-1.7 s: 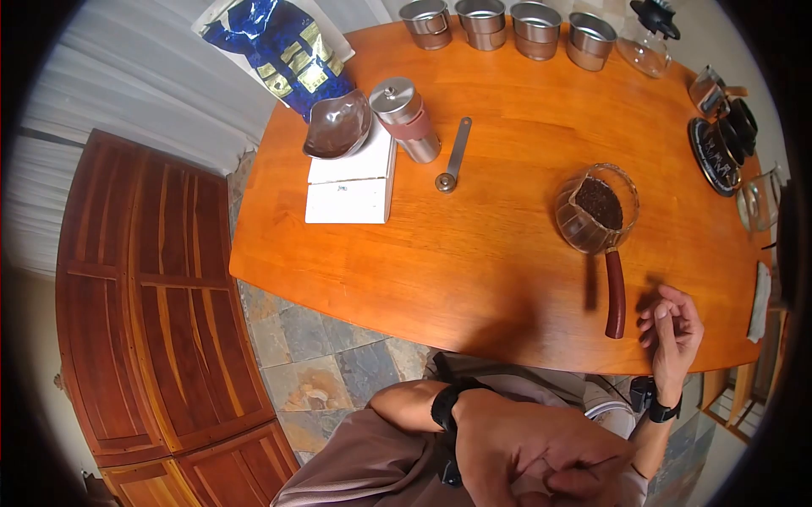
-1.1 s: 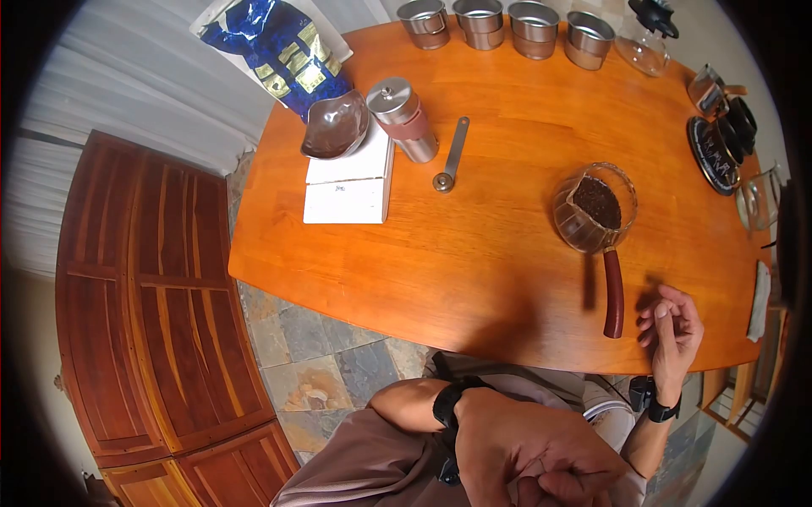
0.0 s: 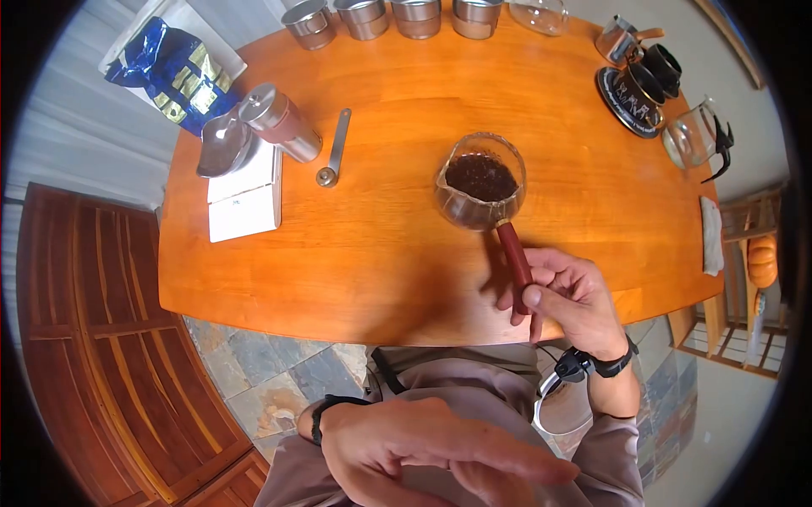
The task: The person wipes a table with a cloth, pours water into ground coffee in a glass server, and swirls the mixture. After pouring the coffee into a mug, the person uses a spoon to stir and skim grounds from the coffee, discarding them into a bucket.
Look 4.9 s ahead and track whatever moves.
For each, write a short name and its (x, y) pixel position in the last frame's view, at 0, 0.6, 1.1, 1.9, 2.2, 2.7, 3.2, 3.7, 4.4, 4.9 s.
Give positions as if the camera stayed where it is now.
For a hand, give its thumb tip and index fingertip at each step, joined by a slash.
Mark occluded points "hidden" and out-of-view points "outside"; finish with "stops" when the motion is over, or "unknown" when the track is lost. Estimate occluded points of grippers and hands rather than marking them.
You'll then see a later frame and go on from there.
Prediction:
glass coffee server with wooden handle: (481, 183) (464, 206) (458, 211) stops
black cat mug with gold handle: (639, 87) (639, 87) (639, 87) (658, 105) (648, 98) (647, 106) (562, 162) (530, 168) (612, 118) (641, 97)
left hand: outside/(559, 465) outside/(563, 488) outside (347, 150)/(368, 174) (352, 149)/(381, 170) (366, 157)/(388, 176) (377, 166)/(390, 180) (388, 174)/(396, 187) stops
right hand: (528, 299)/(508, 264) (529, 315)/(510, 280) (540, 297)/(527, 259) (653, 128)/(655, 151) (649, 117)/(652, 131) (657, 120)/(653, 133) (584, 188)/(575, 192) (543, 203)/(537, 205) (623, 136)/(615, 154) (650, 105)/(644, 118)

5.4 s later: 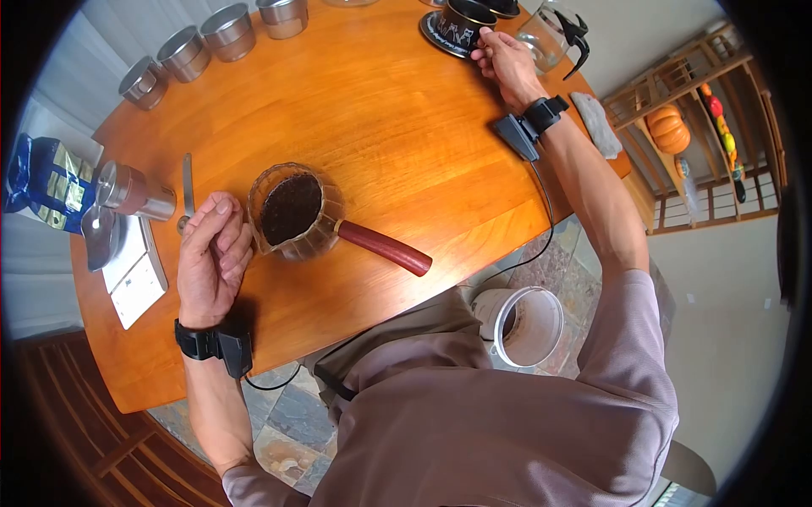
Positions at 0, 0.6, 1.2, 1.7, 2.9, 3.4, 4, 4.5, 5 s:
glass coffee server with wooden handle: (296, 212) (296, 212) (296, 212) (296, 212) (406, 157) (416, 137) (423, 143) (440, 162) (439, 152)
black cat mug with gold handle: (464, 23) (466, 21) (419, 49) (330, 103) stops
black saucer with white lettering: (454, 35) (455, 36) (407, 65) (329, 124) stops
right hand: (482, 29)/(478, 43) (486, 29)/(480, 46) (445, 54)/(436, 75) (348, 120)/(345, 146) (497, 216)/(482, 232) (512, 195)/(489, 203) (531, 186)/(496, 203) (540, 198)/(506, 214) (545, 200)/(508, 205)

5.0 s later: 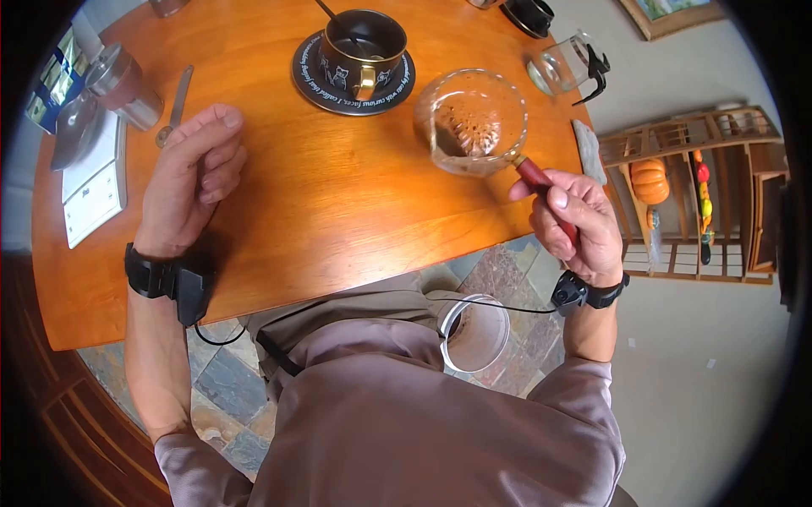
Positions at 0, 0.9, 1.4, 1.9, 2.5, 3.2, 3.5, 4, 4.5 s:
glass coffee server with wooden handle: (471, 122) (477, 105) (477, 124) (473, 134) (475, 127) (468, 145) (479, 136) (474, 140) (471, 135)
left hand: (232, 113)/(230, 130) (231, 116)/(217, 142) (232, 115)/(221, 140) unknown
right hand: (556, 194)/(517, 193) (563, 180)/(524, 173) (568, 191)/(527, 177) (569, 193)/(529, 180) (565, 188)/(527, 187) (565, 198)/(525, 195) (572, 197)/(530, 191) stops

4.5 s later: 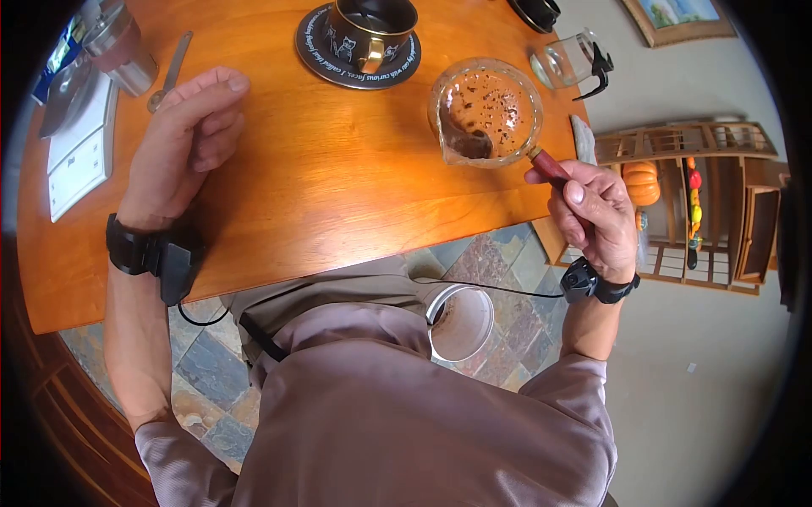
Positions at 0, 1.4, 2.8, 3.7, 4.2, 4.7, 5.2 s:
glass coffee server with wooden handle: (483, 113) outside outside outside outside outside outside
right hand: (570, 180)/(532, 173) (506, 29)/(482, 30) (474, 36)/(468, 26) (463, 49)/(466, 31) (443, 59)/(449, 30) (441, 60)/(447, 33) (436, 65)/(450, 38)

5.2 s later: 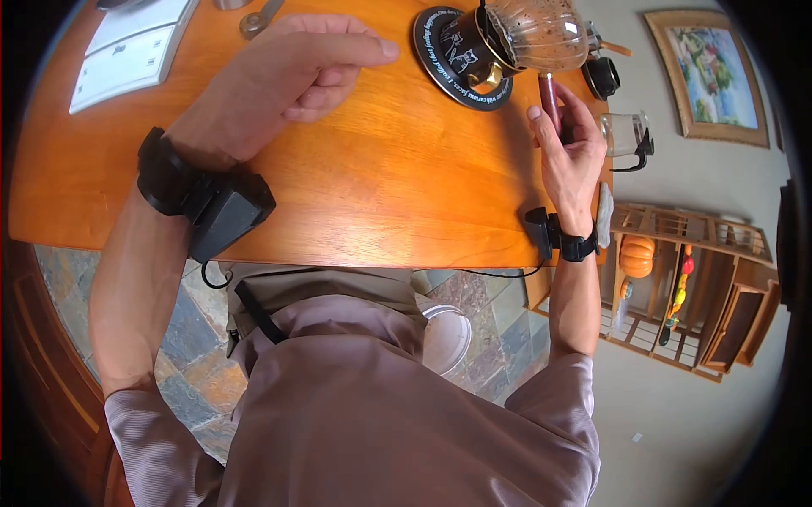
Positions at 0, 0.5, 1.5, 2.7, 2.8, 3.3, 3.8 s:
left hand: (384, 50)/(361, 63) (388, 48)/(381, 64) (402, 67)/(389, 79) (365, 137)/(335, 124) (347, 161)/(323, 140) (165, 253)/(238, 181) (182, 232)/(221, 214)
right hand: (532, 109)/(546, 87) (516, 110)/(542, 83) (558, 106)/(553, 103) (539, 132)/(539, 122) (545, 157)/(545, 147) (532, 261)/(540, 217) (543, 256)/(533, 241)

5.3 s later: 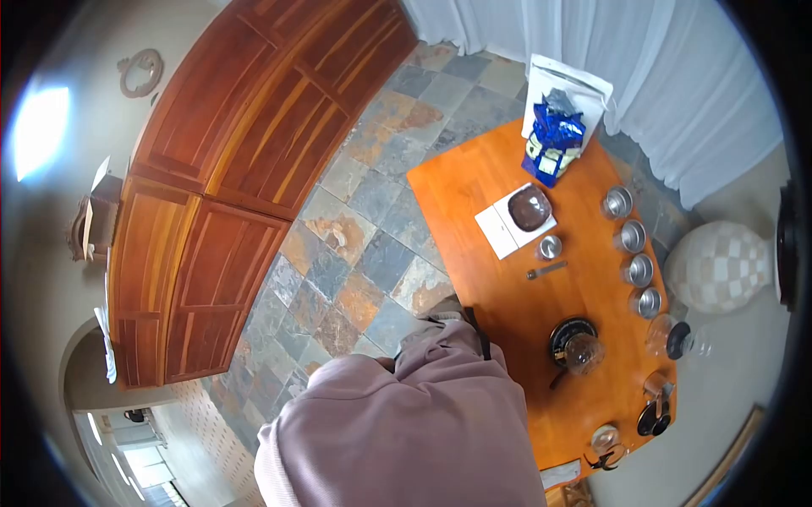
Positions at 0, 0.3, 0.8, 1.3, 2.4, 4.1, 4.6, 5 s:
glass coffee server with wooden handle: (582, 352) (582, 352) (582, 352) (582, 352) (582, 352) hidden (589, 355) (597, 371)
left hand: (369, 304)/(370, 303) (377, 302)/(379, 300) (373, 311)/(375, 309) (390, 344)/(395, 342) (394, 316)/(394, 315) unknown
right hand: (491, 320)/(499, 305) (491, 305)/(495, 293) (473, 307)/(474, 301) (473, 408)/(472, 409) (451, 408)/(451, 400) unknown

